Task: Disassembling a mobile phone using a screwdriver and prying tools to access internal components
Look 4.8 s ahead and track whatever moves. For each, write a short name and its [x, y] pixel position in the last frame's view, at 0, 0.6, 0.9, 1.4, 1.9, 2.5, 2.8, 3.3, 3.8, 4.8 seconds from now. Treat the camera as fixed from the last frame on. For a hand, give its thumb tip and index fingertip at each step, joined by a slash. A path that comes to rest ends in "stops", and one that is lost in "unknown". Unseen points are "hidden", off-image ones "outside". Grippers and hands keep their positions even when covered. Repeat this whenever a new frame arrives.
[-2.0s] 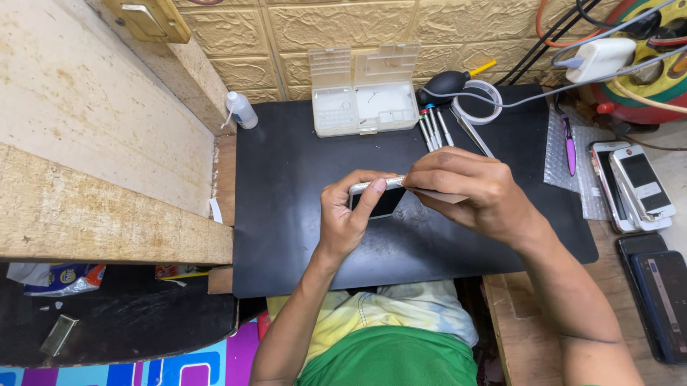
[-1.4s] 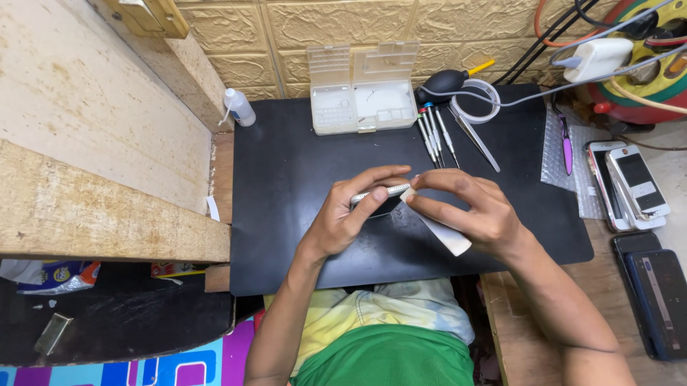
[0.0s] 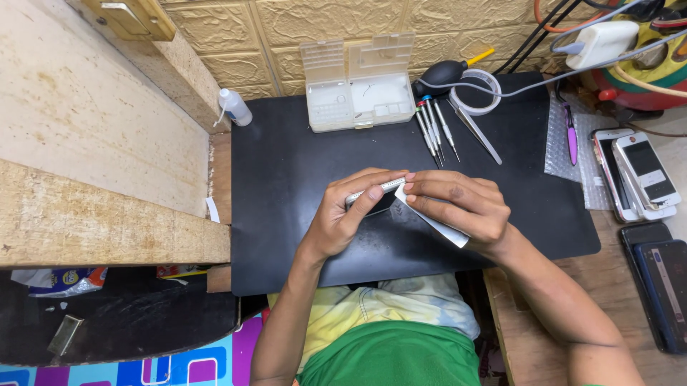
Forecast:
flat metal pry tool: [434, 219] [426, 226] [424, 215] [420, 223] [421, 229] [424, 223] [433, 204] [427, 218] [423, 219] [427, 153]
left hand: [380, 186]/[405, 174] [384, 190]/[407, 177] [380, 188]/[401, 173] [379, 187]/[401, 177] [374, 188]/[403, 181] [374, 189]/[402, 182] [377, 187]/[404, 178] [377, 186]/[404, 176] [372, 184]/[403, 176] [407, 175]/[380, 170]
right hand: [417, 200]/[408, 204] [410, 209]/[406, 209] [417, 200]/[402, 192] [401, 200]/[397, 205] [405, 200]/[402, 204] [403, 198]/[400, 204] [410, 187]/[409, 196] [402, 194]/[400, 197] [409, 204]/[403, 208] [395, 176]/[400, 172]

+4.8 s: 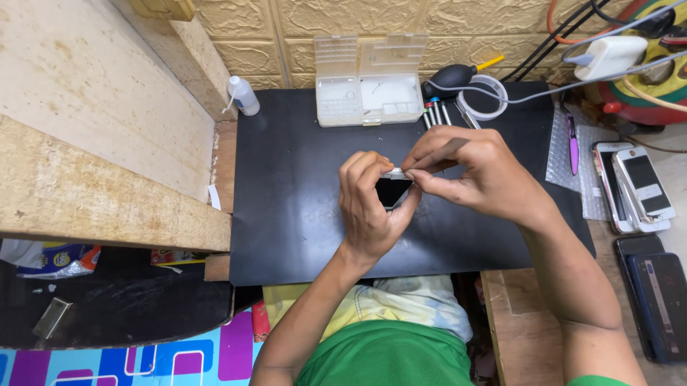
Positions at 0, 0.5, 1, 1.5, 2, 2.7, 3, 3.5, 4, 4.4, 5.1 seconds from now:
white smartphone: [390, 188] [393, 187] [391, 183] [391, 181] [391, 183] [388, 181] [395, 179] [397, 174] [400, 172] stops
flat metal pry tool: [439, 154] [436, 141] [449, 152] [462, 159] [457, 153] [456, 147] [461, 166] [458, 189] [451, 194] [437, 206] [466, 186]
left hand: [416, 176]/[390, 168] [416, 174]/[397, 173] [414, 173]/[399, 171] [413, 174]/[399, 169] [419, 179]/[400, 171] [423, 189]/[413, 172] [417, 190]/[418, 171] [423, 169]/[418, 166] [424, 164]/[418, 163] [428, 164]/[419, 164] [403, 178]/[420, 167]
right hand: [406, 175]/[411, 171] [411, 173]/[410, 169] [413, 172]/[415, 171] [417, 174]/[419, 169] [420, 174]/[420, 171] [419, 177]/[419, 171] [416, 183]/[422, 172] [416, 181]/[427, 178] [409, 185]/[422, 185] [403, 199]/[412, 202] [427, 180]/[434, 170]

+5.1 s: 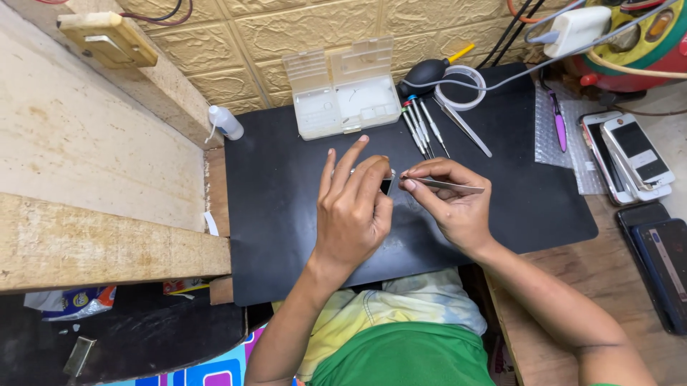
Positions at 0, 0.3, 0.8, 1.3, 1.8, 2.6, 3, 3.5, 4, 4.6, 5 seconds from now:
white smartphone: [376, 183] [374, 182] [373, 182] [369, 182] [368, 189] [367, 191] [366, 187] [366, 187] [370, 188] [354, 195] [350, 195]
flat metal pry tool: [443, 184] [438, 180] [437, 181] [434, 185] [435, 190] [432, 210] [428, 212] [421, 216] [444, 203] [391, 158] [379, 159]
left hand: [376, 186]/[391, 173] [373, 188]/[390, 174] [372, 189]/[391, 175] [375, 192]/[390, 176] [386, 192]/[391, 184] [393, 183]/[391, 183] [393, 184]/[392, 183] [392, 180]/[388, 187] [392, 176]/[369, 166] [390, 177]/[338, 172] [390, 174]/[333, 170]
right hand: [404, 183]/[410, 173] [401, 180]/[407, 170] [398, 180]/[405, 170] [394, 183]/[401, 178] [394, 190]/[404, 185] [391, 198]/[404, 204] [388, 204]/[404, 212] [385, 214]/[398, 217] [408, 204]/[412, 200] [358, 172]/[358, 169] [350, 173]/[350, 172]

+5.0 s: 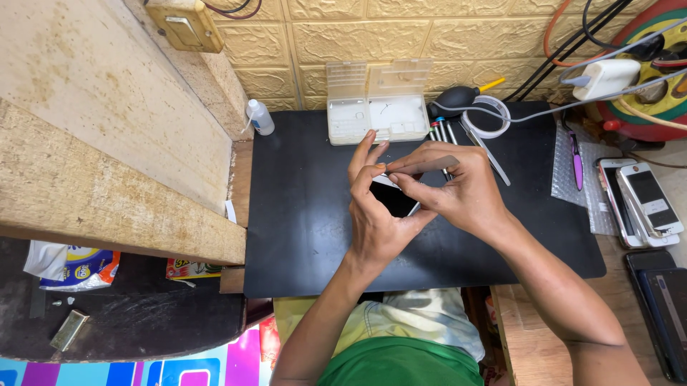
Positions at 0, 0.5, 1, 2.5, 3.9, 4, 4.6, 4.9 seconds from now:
white smartphone: [393, 196] [392, 195] [372, 196] [381, 192] [381, 199] stops
flat metal pry tool: [424, 166] [409, 162] hidden [428, 160] [450, 205] [451, 203] [464, 177] [456, 174]
left hand: [431, 182]/[383, 169] [433, 183]/[376, 167] [370, 206]/[369, 179] [411, 195]/[361, 171] [414, 203]/[361, 177] stops
right hand: [393, 176]/[394, 175] [375, 174]/[378, 171] [386, 181]/[394, 171] [403, 182]/[406, 180] [410, 202]/[418, 197] [410, 204]/[418, 198] [420, 190]/[422, 182] [419, 190]/[417, 182]

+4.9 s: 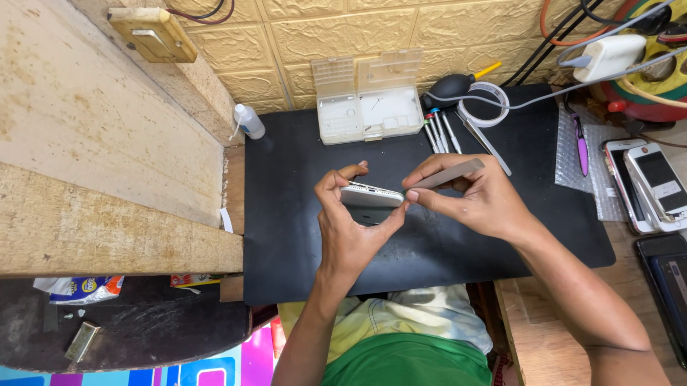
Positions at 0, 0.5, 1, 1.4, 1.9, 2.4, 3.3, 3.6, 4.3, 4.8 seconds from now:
white smartphone: [371, 204] [371, 203] [371, 203] [371, 200] [373, 199] [382, 204] stops
flat metal pry tool: [447, 175] [445, 179] [444, 184] [441, 190] [446, 195] [446, 186] [439, 209] [438, 212] [433, 217] [426, 218]
left hand: [406, 205]/[350, 185] [401, 205]/[349, 185] [400, 204]/[349, 184] [399, 203]/[350, 183] [399, 202]/[352, 181] [420, 211]/[386, 185] [410, 204]/[400, 190] [412, 194]/[399, 193] stops
right hand: [408, 193]/[406, 184] [406, 196]/[406, 189] [407, 195]/[408, 192] [406, 193]/[406, 194] [406, 188]/[408, 195] [407, 192]/[406, 186] [404, 211]/[409, 208] [404, 213]/[409, 210] [402, 218]/[405, 217] [399, 223]/[400, 220]

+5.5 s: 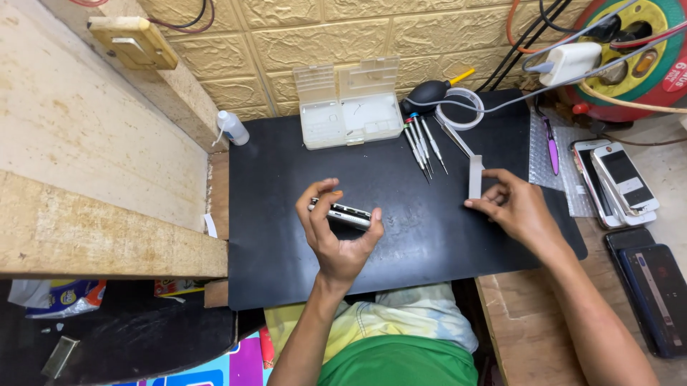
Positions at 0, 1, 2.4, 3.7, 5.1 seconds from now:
white smartphone: [343, 218] [361, 270] [359, 195] [360, 194] [367, 185]
left hand: [378, 208]/[338, 196] [373, 202]/[413, 214] [337, 226]/[331, 179] [338, 216]/[332, 178] [330, 176]/[330, 166]
right hand: [471, 203]/[480, 177] [367, 274]/[341, 262] [368, 217]/[357, 183] [368, 206]/[360, 181] [417, 171]/[420, 140]

